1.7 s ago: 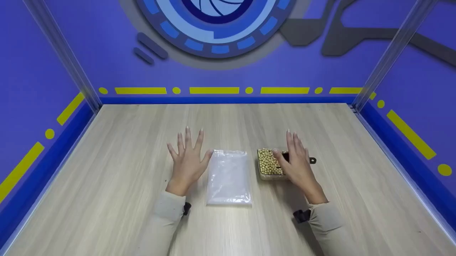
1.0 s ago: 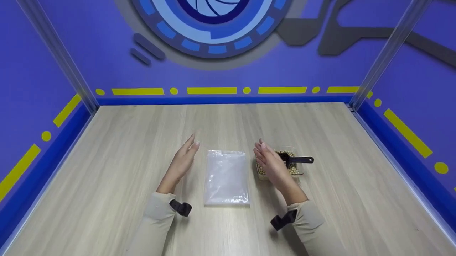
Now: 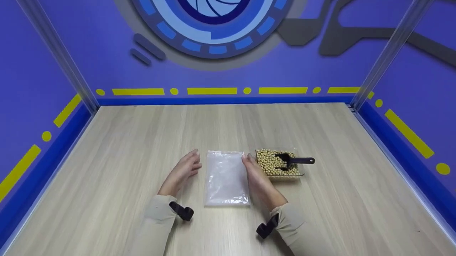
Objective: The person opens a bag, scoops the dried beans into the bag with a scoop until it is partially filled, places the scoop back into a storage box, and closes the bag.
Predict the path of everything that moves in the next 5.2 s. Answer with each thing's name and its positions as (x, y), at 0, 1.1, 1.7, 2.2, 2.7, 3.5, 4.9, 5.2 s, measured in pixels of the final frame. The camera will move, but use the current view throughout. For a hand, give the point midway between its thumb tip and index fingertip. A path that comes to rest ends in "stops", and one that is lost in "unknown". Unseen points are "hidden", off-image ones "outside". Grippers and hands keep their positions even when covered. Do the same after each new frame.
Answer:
clear plastic zip bag: (227, 178) (218, 178) (218, 175) (218, 173) (217, 174) (219, 178) stops
left hand: (200, 154) (202, 156) (207, 153) (210, 150) (214, 149) (221, 153) (233, 162) (233, 162)
right hand: (249, 159) (243, 162) (237, 161) (236, 163) (241, 158) (240, 160) (238, 164) (236, 163)

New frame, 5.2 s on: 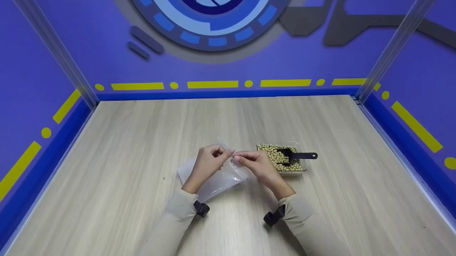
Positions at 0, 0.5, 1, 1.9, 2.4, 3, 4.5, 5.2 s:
left hand: (233, 158) (234, 160) (234, 159) (235, 161) (234, 162) (233, 163) (233, 170) (232, 176)
right hand: (237, 159) (238, 158) (237, 158) (238, 160) (239, 161) (240, 161) (244, 155) (249, 153)

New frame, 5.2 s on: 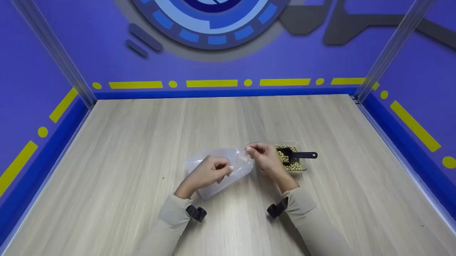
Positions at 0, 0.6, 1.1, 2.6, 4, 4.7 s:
left hand: (233, 175) (230, 176) (229, 172) (236, 157) (238, 162) (238, 161)

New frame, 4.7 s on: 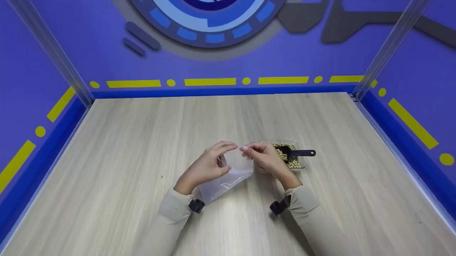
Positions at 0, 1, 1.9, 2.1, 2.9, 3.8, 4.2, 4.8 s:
right hand: (245, 153) (259, 147) (290, 148) (295, 151) stops

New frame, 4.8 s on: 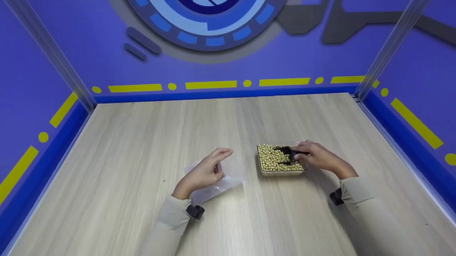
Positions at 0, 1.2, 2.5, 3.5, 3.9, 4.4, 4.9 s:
black plastic scoop: (287, 154) (286, 154) (284, 146) (260, 154) (253, 156) stops
right hand: (295, 156) (296, 154) (297, 148) (273, 154) (268, 156) stops

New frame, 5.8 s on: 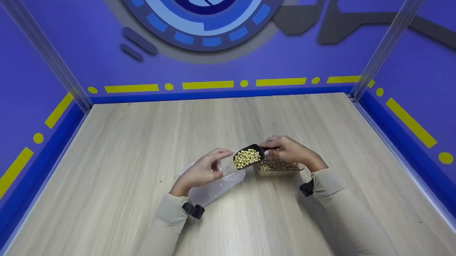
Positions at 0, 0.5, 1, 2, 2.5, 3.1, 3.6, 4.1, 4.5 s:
black plastic scoop: (250, 156) (250, 156) (250, 156) (250, 155) (250, 155) (250, 156) (250, 156) (252, 153) (260, 150)
right hand: (264, 153) (264, 153) (264, 153) (264, 151) (264, 151) (264, 152) (264, 152) (266, 149) (274, 147)

